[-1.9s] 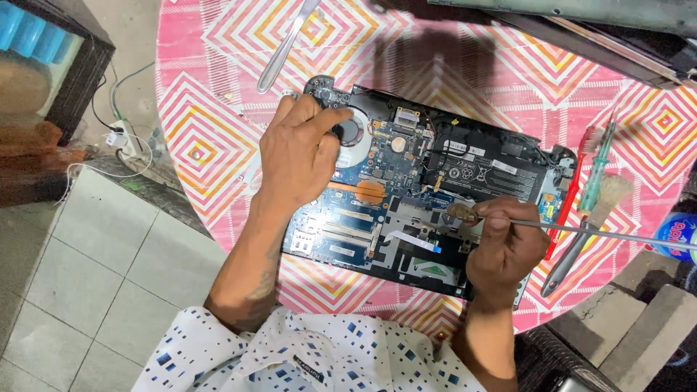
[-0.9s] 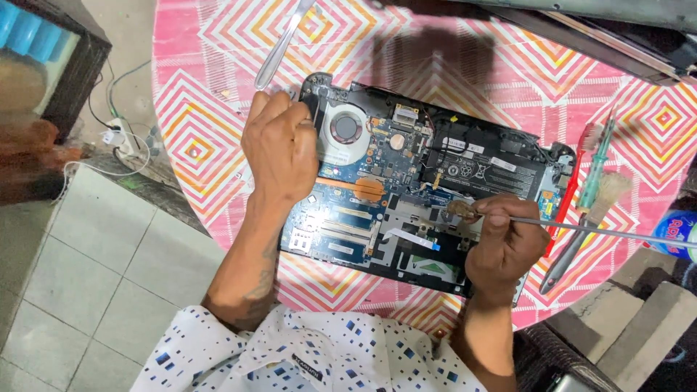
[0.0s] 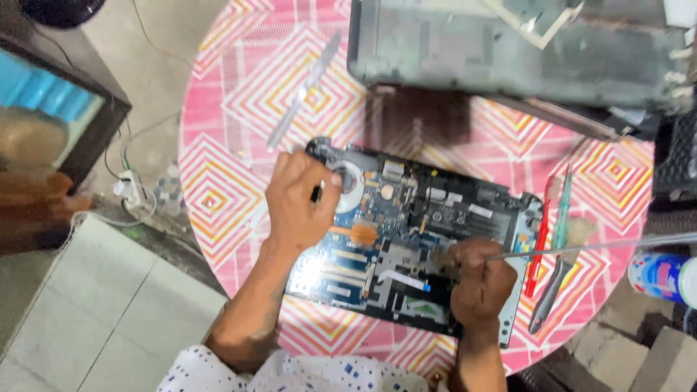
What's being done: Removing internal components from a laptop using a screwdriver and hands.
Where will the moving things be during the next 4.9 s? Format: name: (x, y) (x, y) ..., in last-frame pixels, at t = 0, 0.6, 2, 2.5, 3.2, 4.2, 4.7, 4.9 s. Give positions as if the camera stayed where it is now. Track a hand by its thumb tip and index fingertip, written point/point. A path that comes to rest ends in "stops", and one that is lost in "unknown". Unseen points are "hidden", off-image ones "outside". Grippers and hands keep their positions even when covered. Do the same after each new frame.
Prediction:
long screwdriver with blue handle: (610, 245) (315, 182) (326, 204) (323, 198) (327, 191) (329, 189) stops
thin black cable with yellow tag: (419, 193) (419, 193) hidden (444, 161) (429, 218) (444, 212) (440, 192) (437, 192)
left hand: (333, 172)/(327, 186) (286, 156)/(312, 157) (309, 156)/(300, 144) (312, 158)/(300, 143) (312, 154)/(302, 135) (318, 153)/(306, 136) (319, 154)/(307, 137) (323, 152)/(311, 144)
right hand: (476, 253)/(460, 259) (374, 268)/(390, 282) (371, 163)/(350, 148) (459, 164)/(453, 159) (433, 224)/(427, 218) (453, 214)/(453, 207) (449, 192)/(445, 188) (444, 202)/(442, 186)

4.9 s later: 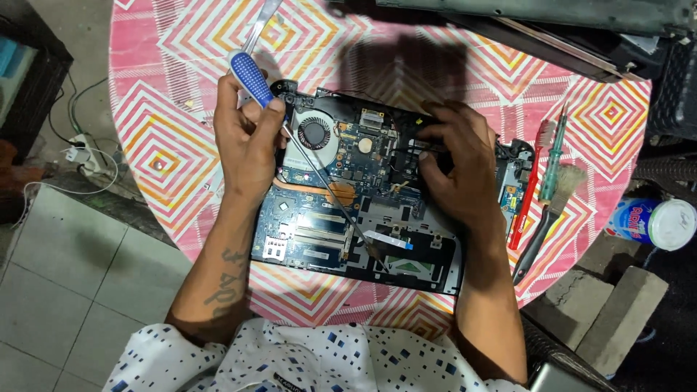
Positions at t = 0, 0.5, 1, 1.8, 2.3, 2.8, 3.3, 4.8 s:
thin black cable with yellow tag: (416, 144) (419, 140) (449, 143) (428, 134) stops
left hand: (279, 99)/(265, 89) (274, 101)/(260, 84) (275, 101)/(260, 82) (277, 100)/(263, 81) (277, 101)/(263, 81) (280, 98)/(264, 91) (283, 99)/(271, 87) (342, 197)/(358, 177)
right hand: (423, 154)/(421, 137) (435, 141)/(421, 127) (467, 131)/(467, 125) (479, 130)/(468, 121) (473, 132)/(468, 128) (478, 139)/(466, 129) (481, 135)/(462, 123) (438, 246)/(438, 260)

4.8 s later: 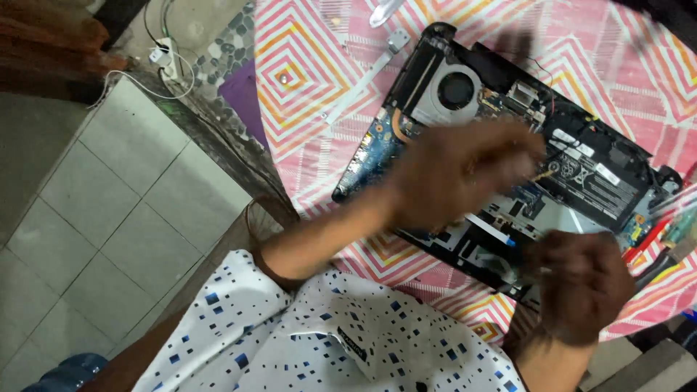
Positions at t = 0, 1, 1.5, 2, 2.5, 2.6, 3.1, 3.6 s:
long screwdriver with blue handle: hidden (644, 316) (648, 314) (691, 331) outside outside outside outside
left hand: (522, 163)/(537, 148) (501, 263)/(512, 256) (504, 261)/(510, 253) (505, 254)/(511, 250) (510, 251)/(509, 250) (507, 250)/(507, 249) (503, 249)/(505, 249) (508, 260)/(508, 247)
right hand: (563, 251)/(555, 266) (591, 294)/(575, 285) (597, 286)/(581, 283) (595, 289)/(581, 282) (595, 286)/(580, 278) (594, 285)/(579, 279) (591, 284)/(577, 279) (600, 287)/(583, 283)

